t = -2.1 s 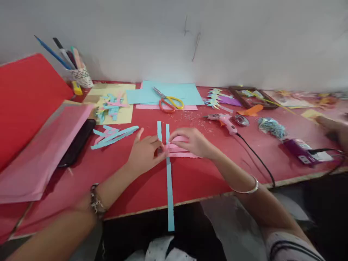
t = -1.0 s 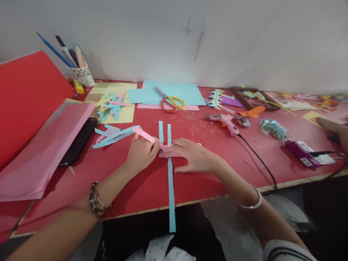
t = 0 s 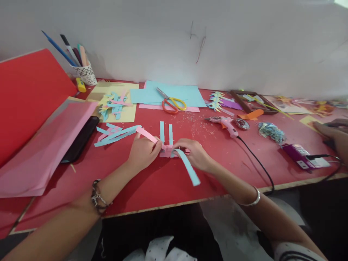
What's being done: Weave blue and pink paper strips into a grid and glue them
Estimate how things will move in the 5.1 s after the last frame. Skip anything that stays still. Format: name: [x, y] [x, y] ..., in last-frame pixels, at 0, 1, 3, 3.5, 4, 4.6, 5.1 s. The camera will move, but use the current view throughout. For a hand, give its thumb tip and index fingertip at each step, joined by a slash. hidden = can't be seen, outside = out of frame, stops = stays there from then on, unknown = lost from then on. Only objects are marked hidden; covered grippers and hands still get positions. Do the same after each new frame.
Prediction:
large pink paper sheet: [46, 150] [46, 150] hidden [59, 145] stops
right hand: [174, 152]/[170, 153] [172, 159]/[171, 158] [176, 156]/[172, 152] [175, 158]/[171, 150] [173, 156]/[172, 148] stops

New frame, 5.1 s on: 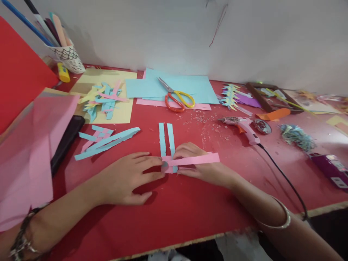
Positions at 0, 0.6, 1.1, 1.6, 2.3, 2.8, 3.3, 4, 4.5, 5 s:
left hand: [152, 188]/[165, 178] [153, 184]/[165, 175] [164, 174]/[167, 166] [169, 170]/[167, 166] [165, 168]/[168, 168] [164, 170]/[168, 172] [162, 169]/[169, 174] [168, 175]/[164, 165] [168, 169]/[162, 166] [167, 168]/[163, 164]
right hand: [176, 171]/[171, 164] [174, 175]/[169, 165] [173, 172]/[168, 163] [174, 170]/[173, 164] [176, 169]/[174, 167] [175, 173]/[171, 167] [174, 174]/[171, 166] [180, 174]/[177, 163] [186, 169]/[177, 166] [183, 176]/[171, 165]

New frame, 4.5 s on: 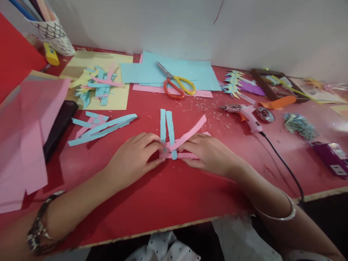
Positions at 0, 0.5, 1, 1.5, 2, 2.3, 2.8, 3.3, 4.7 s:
left hand: [166, 155]/[161, 153] [165, 155]/[162, 151] [165, 154]/[160, 153] [164, 158]/[158, 159] [167, 158]/[160, 153] [165, 157]/[162, 143] [163, 157]/[160, 146] [164, 157]/[161, 147] [166, 157]/[167, 147]
right hand: [185, 157]/[176, 153] [182, 163]/[170, 152] [181, 155]/[183, 156] [211, 125]/[206, 123] [175, 155]/[172, 147] [176, 157]/[169, 147] [174, 160]/[171, 151] [173, 162]/[172, 150] [175, 157]/[170, 145]

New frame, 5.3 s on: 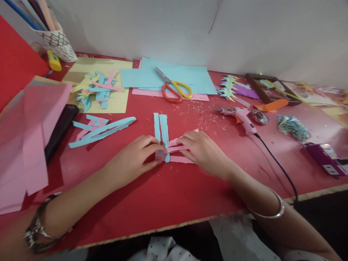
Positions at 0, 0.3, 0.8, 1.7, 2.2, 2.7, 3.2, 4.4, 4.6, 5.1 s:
left hand: [162, 158]/[165, 153] [162, 157]/[164, 152] [161, 158]/[163, 151] [165, 158]/[163, 153] [167, 161]/[160, 154] [162, 160]/[159, 157] [163, 161]/[158, 162] [164, 162]/[156, 164] [162, 165]/[158, 161] [161, 165]/[163, 158]
right hand: [178, 150]/[174, 148] [172, 158]/[169, 149] [175, 155]/[171, 153] [176, 146]/[177, 151] [179, 146]/[185, 154] [177, 152]/[176, 152] [176, 161]/[175, 157] [188, 161]/[183, 161] [180, 160]/[179, 159] [179, 157]/[181, 162]

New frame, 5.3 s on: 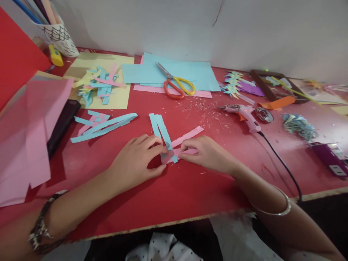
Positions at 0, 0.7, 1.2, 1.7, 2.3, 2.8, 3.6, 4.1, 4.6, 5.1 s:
woven blue and pink paper strips: [172, 148] [173, 141] [174, 140] [174, 141] stops
left hand: [163, 162]/[164, 155] [160, 158]/[169, 145] [160, 162]/[169, 146] [154, 165]/[166, 157] [153, 165]/[165, 159] stops
right hand: [180, 155]/[185, 160] [179, 148]/[181, 152] [182, 146]/[184, 151] [183, 146]/[186, 151] [178, 153]/[172, 141] [176, 153]/[172, 142] [177, 152]/[171, 141] [182, 141]/[178, 136] [183, 141]/[181, 142] [181, 142]/[179, 143]

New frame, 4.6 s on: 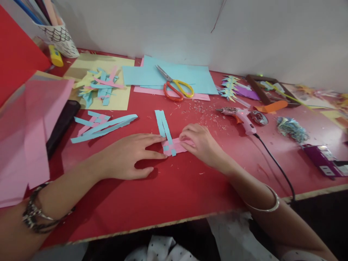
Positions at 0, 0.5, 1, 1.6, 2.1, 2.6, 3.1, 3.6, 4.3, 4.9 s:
right hand: [182, 142]/[180, 143] [180, 143]/[179, 144] [190, 139]/[181, 140] [176, 138]/[178, 144] [175, 139]/[177, 145] [176, 139]/[180, 144] [175, 147]/[175, 138] [174, 157]/[175, 149] [173, 156]/[173, 148] [175, 151]/[168, 141]

